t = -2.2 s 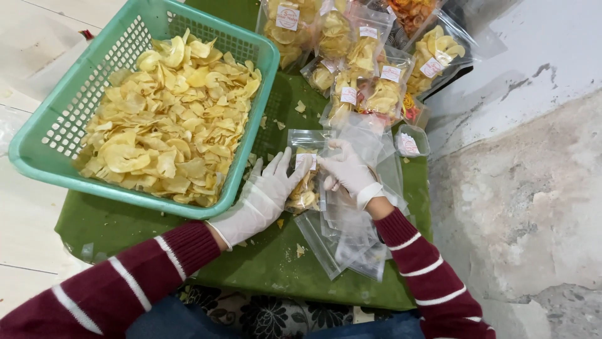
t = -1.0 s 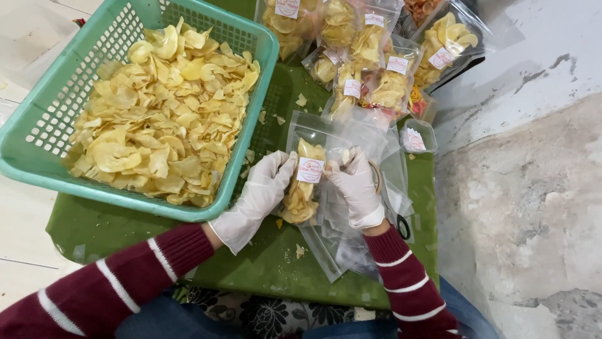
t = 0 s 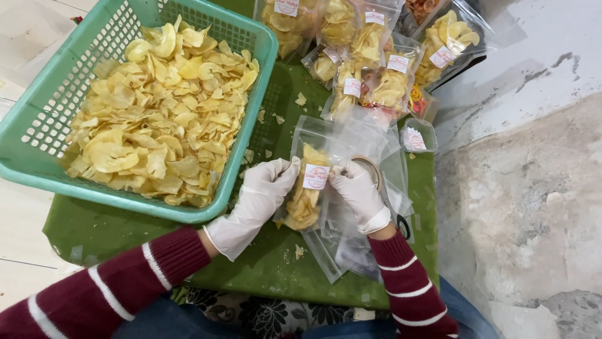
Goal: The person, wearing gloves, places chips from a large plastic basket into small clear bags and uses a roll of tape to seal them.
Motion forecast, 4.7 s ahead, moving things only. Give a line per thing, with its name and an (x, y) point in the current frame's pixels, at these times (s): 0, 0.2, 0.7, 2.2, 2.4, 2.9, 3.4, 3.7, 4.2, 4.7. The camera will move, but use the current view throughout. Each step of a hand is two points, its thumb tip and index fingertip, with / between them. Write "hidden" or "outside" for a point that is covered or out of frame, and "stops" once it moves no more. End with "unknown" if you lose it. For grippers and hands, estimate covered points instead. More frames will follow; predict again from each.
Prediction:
small labeled clear bag of chips: (309, 179) (312, 180) (306, 171) (397, 0) (381, 26) (399, 44) stops
left hand: (296, 165)/(298, 178) (301, 169)/(300, 181) (297, 159)/(300, 171) (304, 183)/(299, 196) (304, 184)/(298, 197) (309, 189)/(310, 191) (312, 189)/(309, 194) (313, 187)/(312, 190) (308, 199)/(316, 190) (309, 208)/(317, 195)
right hand: (325, 172)/(327, 169) (325, 169)/(326, 174) (319, 168)/(323, 173) outside/(403, 7) (401, 12)/(396, 28) (400, 59)/(419, 52) (378, 119)/(381, 109) (356, 199)/(357, 189) (355, 209)/(356, 201) (350, 209)/(358, 208)

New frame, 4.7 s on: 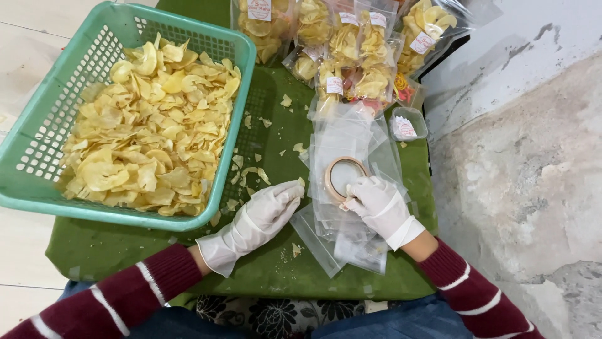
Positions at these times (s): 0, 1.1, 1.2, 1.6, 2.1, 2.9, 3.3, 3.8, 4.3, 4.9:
roll of tape: (346, 179) (390, 161) (393, 163) (381, 167) stops
clear zip bag: hidden (343, 151) (343, 151) (340, 149) (342, 149) (302, 91) (333, 117) (358, 160) (360, 166) (355, 167)
clear zip bag: hidden hidden hidden hidden hidden (298, 148) (293, 147) (286, 144) stops
left hand: (299, 205)/(306, 191) (330, 140)/(312, 113) (332, 138)/(315, 117) (313, 138)/(310, 135) (326, 155)/(323, 145) (275, 88)/(276, 84) (311, 100)/(313, 94) (362, 144)/(372, 133) (357, 155)/(374, 153) (364, 160)/(372, 148)
right hand: (343, 203)/(351, 201) (372, 182)/(375, 178) (379, 177)/(385, 173) (376, 181)/(377, 176) (359, 193)/(352, 165) (364, 181)/(362, 151) (378, 166)/(381, 128) (381, 161)/(385, 149) (374, 169)/(377, 173) (374, 172)/(371, 171)

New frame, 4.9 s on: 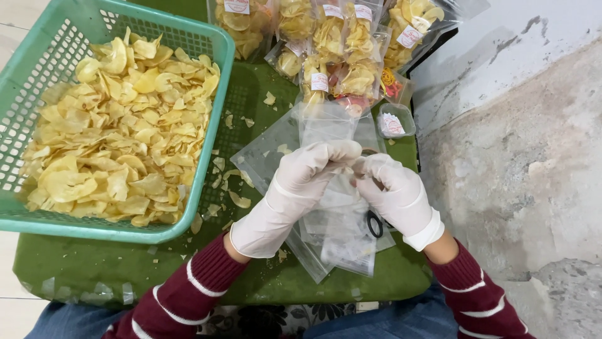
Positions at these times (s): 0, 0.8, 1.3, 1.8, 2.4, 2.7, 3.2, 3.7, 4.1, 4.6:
clear zip bag: (339, 171) (295, 80) (311, 101) (304, 98) (289, 73) (287, 73) (302, 109) (325, 129) (311, 106) (301, 95)
left hand: (348, 164)/(356, 151) (333, 138)/(306, 89) (302, 138)/(296, 127) (285, 130)/(282, 85) (306, 130)/(299, 90) (315, 137)/(332, 112) (314, 141)/(343, 118) (314, 154)/(332, 129) (342, 149)/(359, 133) (342, 160)/(334, 104)
right hand: (358, 176)/(356, 175) (332, 135)/(326, 137) (320, 131)/(311, 129) (332, 119)/(344, 114) (313, 118)/(310, 105) (312, 132)/(320, 105) (320, 150)/(325, 126) (337, 165)/(337, 143) (332, 147)/(329, 127) (335, 141)/(326, 124)

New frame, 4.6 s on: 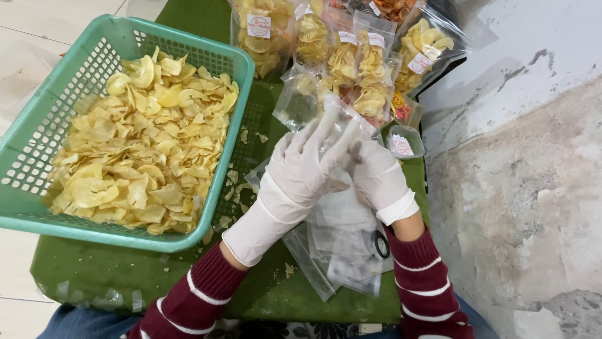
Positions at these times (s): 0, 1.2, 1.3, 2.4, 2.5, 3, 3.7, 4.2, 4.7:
clear zip bag: (317, 115) (260, 105) (259, 107) (324, 164) (324, 163) (334, 147) (341, 125) (342, 127) (333, 123)
left hand: (354, 179)/(349, 125) (263, 127)/(291, 108) (257, 126)/(291, 110) (293, 141)/(321, 140) (290, 138)/(322, 141) (271, 123)/(315, 138) (345, 167)/(316, 75) (319, 168)/(314, 109) (326, 150)/(314, 131)
right hand: (347, 159)/(338, 143) (297, 165)/(303, 123) (292, 168)/(296, 127) (304, 200)/(285, 161) (301, 198)/(286, 166) (324, 170)/(336, 96) (362, 146)/(351, 61) (352, 132)/(349, 66) (353, 127)/(338, 70)

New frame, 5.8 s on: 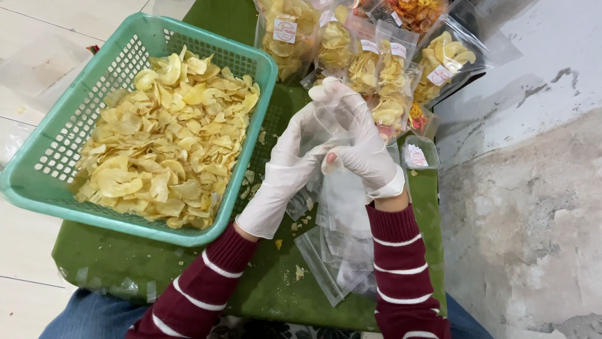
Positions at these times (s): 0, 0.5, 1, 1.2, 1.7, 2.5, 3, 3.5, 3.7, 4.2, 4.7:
clear zip bag: (326, 132) (329, 138) (321, 138) (317, 139) (316, 139) (311, 141) (310, 150) (311, 160) (310, 164) (308, 169) (310, 170)
handful of yellow chips: hidden hidden hidden hidden (148, 147) (276, 97) hidden hidden hidden hidden hidden
left hand: (340, 140)/(323, 102) (332, 135)/(283, 87) (257, 125)/(259, 24) (167, 164)/(170, 90) (151, 166)/(155, 133) (274, 90)/(285, 81) (294, 115)/(298, 110) (318, 110)/(310, 111) (317, 113)/(312, 112) (319, 121)/(320, 116) (322, 115)/(325, 111)
right hand: (310, 164)/(330, 81) (307, 144)/(326, 92) (313, 147)/(318, 98) (317, 154)/(309, 104) (310, 150)/(309, 102) (306, 155)/(304, 106) (286, 151)/(303, 106) (298, 145)/(305, 108) (302, 154)/(299, 124) (300, 144)/(302, 112) (302, 142)/(309, 105)

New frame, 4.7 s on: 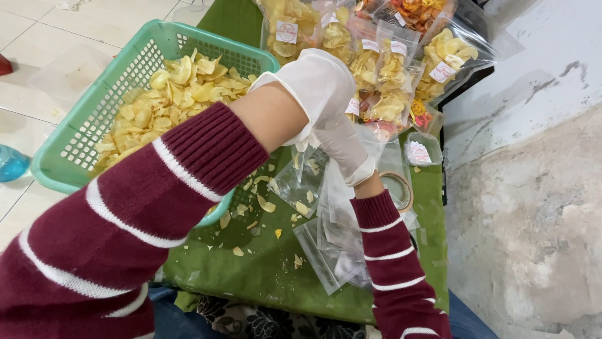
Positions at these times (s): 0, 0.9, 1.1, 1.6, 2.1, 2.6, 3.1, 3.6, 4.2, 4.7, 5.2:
clear zip bag: (305, 160) (309, 151) (309, 152) (311, 143) (310, 143) (308, 142) (307, 142) (306, 140) stops
handful of yellow chips: hidden hidden hidden (320, 119) (322, 111) (302, 147) (301, 149) (299, 152) stops
handful of yellow chips: hidden hidden hidden hidden hidden hidden hidden hidden hidden (205, 135) (223, 81)
left hand: (318, 109)/(321, 106) (311, 111)/(313, 107) (308, 111)/(317, 104) (313, 109)/(324, 101) (314, 113)/(323, 97) (311, 113)/(315, 104) (312, 114)/(310, 107) (303, 103)/(311, 87) (189, 150)/(200, 116) (199, 158)/(203, 133) (229, 97)/(215, 88)

